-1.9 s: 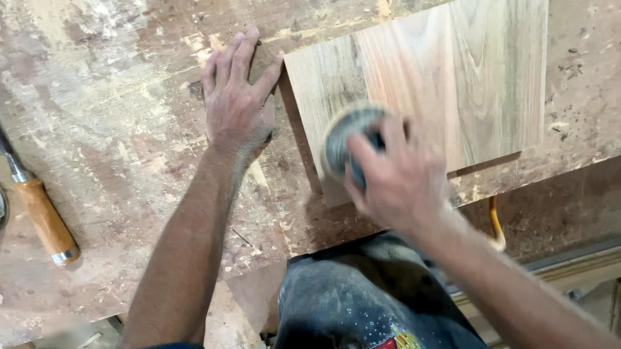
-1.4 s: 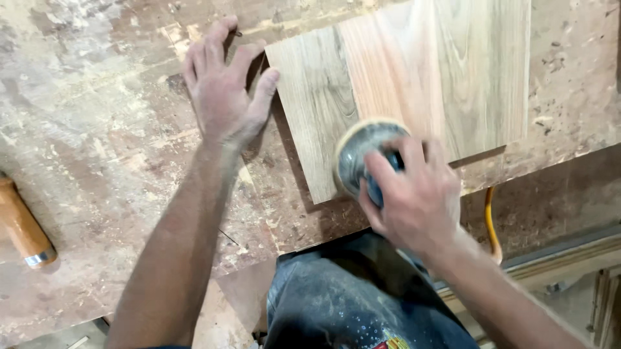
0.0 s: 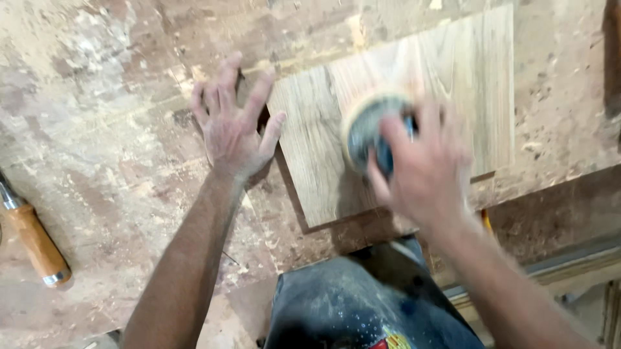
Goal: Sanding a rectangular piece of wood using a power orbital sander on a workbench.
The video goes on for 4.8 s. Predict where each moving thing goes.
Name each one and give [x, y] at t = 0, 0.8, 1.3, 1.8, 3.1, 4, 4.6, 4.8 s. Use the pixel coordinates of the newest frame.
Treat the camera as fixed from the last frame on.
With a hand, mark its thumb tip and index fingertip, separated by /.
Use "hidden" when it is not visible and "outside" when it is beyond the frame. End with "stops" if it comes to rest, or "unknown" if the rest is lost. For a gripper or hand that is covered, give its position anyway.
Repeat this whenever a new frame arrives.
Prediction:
blue orbital sander: [386, 138] [406, 148] [388, 57] [411, 113] [441, 166] [466, 134] [489, 169] [486, 123]
left hand: [286, 110]/[268, 72] [310, 124]/[285, 76] [313, 120]/[299, 78] [316, 123]/[299, 83] [300, 121]/[285, 75] [300, 116]/[284, 76] [304, 115]/[286, 73] [306, 116]/[290, 74]
right hand: [370, 147]/[384, 128] [392, 162]/[406, 137] [383, 82]/[396, 50] [405, 138]/[416, 111] [425, 181]/[431, 161] [446, 152]/[460, 126] [478, 184]/[491, 165] [477, 137]/[490, 115]

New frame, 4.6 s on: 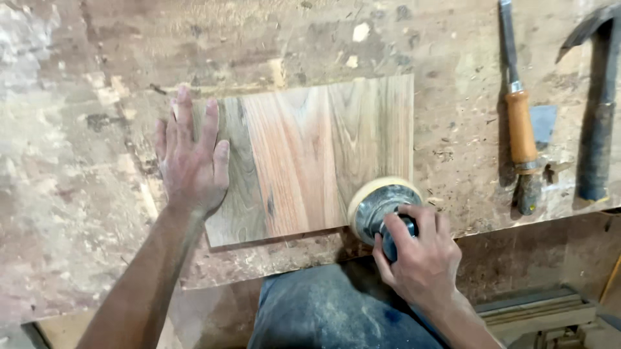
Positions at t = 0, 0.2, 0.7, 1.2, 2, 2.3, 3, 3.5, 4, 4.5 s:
blue orbital sander: [388, 217] [387, 174] [529, 98] outside [542, 190] [512, 170] [485, 148] [481, 147] stops
left hand: [224, 138]/[212, 96] [228, 139]/[216, 97] [224, 138]/[217, 96] [283, 170]/[269, 128] [372, 199]/[367, 159] [383, 216]/[379, 174] [375, 229]/[386, 192] [370, 229]/[384, 193] [289, 220]/[276, 188] [214, 146]/[196, 104]
right hand: [380, 229]/[391, 214] [383, 185]/[394, 168] [497, 110]/[596, 44] outside [532, 207]/[575, 161] [518, 176]/[524, 131] [501, 149]/[496, 112] [506, 118]/[507, 113] [578, 150]/[581, 149] [245, 229]/[241, 176]

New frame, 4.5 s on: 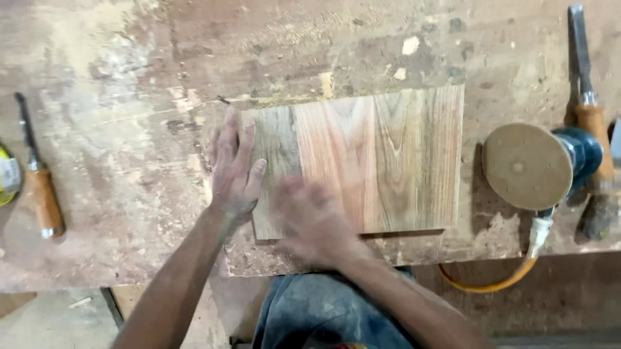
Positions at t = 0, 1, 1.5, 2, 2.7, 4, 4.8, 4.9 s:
left hand: [265, 159]/[252, 122] [236, 131]/[241, 107] [232, 134]/[237, 105] [243, 136]/[237, 102] [249, 134]/[256, 107] [239, 139]/[245, 104] [245, 135]/[245, 103] [242, 133]/[246, 104]
right hand: [287, 235]/[286, 187] [311, 173]/[319, 129] [351, 128]/[385, 85] [271, 168]/[295, 123] [316, 196]/[335, 156] [276, 217]/[268, 195] [255, 195]/[268, 151] [249, 215]/[247, 175]

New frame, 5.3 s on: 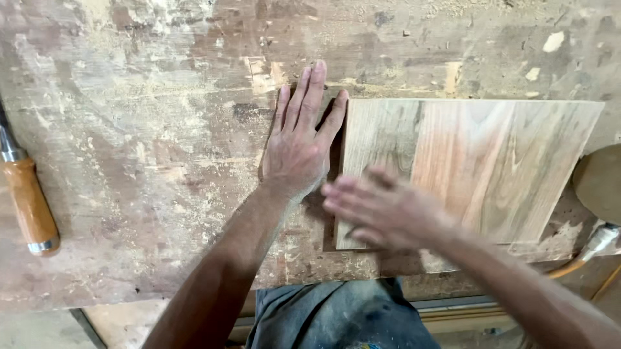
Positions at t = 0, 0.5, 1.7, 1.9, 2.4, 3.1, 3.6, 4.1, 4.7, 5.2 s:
left hand: [317, 114]/[346, 88] [326, 119]/[351, 96] [366, 164]/[340, 143] [365, 163]/[342, 141] [359, 152]/[342, 140] [316, 126]/[332, 93] [371, 246]/[364, 234] [457, 291]/[466, 258] [423, 149]/[399, 104] [396, 277]/[394, 246]
right hand: [352, 210]/[337, 157] [373, 185]/[370, 129] [393, 86]/[410, 89] [396, 119]/[405, 89] [434, 35]/[444, 50] [364, 264]/[340, 234] [457, 302]/[448, 296] [493, 293]/[448, 290] [498, 225]/[524, 178] [495, 163]/[527, 108]

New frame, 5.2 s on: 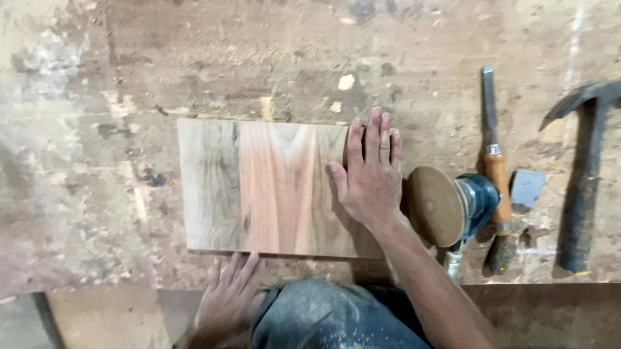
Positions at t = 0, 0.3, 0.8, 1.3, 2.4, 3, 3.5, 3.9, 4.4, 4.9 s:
blue orbital sander: [451, 205] [451, 205] [451, 205] [448, 200] [501, 261] [464, 269] [369, 237] [376, 207] [366, 230] [369, 217]
left hand: [269, 296]/[267, 264] [244, 290]/[244, 284] [279, 273]/[284, 269] [449, 255]/[420, 191] [353, 269]/[362, 228] [328, 265]/[358, 240] [243, 160]/[240, 123] [254, 152]/[239, 116] [257, 149]/[237, 103] [252, 149]/[235, 105]
right hand: [309, 182]/[327, 136] [289, 225]/[285, 185] [449, 253]/[451, 241] [483, 208]/[483, 196] [488, 278]/[566, 266] [453, 286]/[522, 273] [360, 258]/[385, 226] [363, 219]/[387, 195] [359, 232]/[376, 222] [362, 223]/[379, 213]

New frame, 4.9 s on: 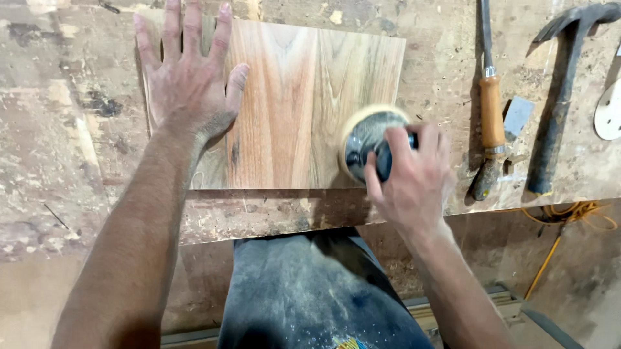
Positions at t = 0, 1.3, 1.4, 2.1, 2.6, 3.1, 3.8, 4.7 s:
blue orbital sander: [379, 146] [371, 100] [368, 129] [366, 95] [368, 146] [370, 134] [364, 166] [353, 145]
right hand: [371, 153]/[392, 140] [357, 105]/[382, 88] [353, 134]/[377, 118] [354, 104]/[376, 87] [359, 153]/[377, 141] [366, 135]/[387, 117] [360, 170]/[375, 155] [347, 147]/[366, 134]

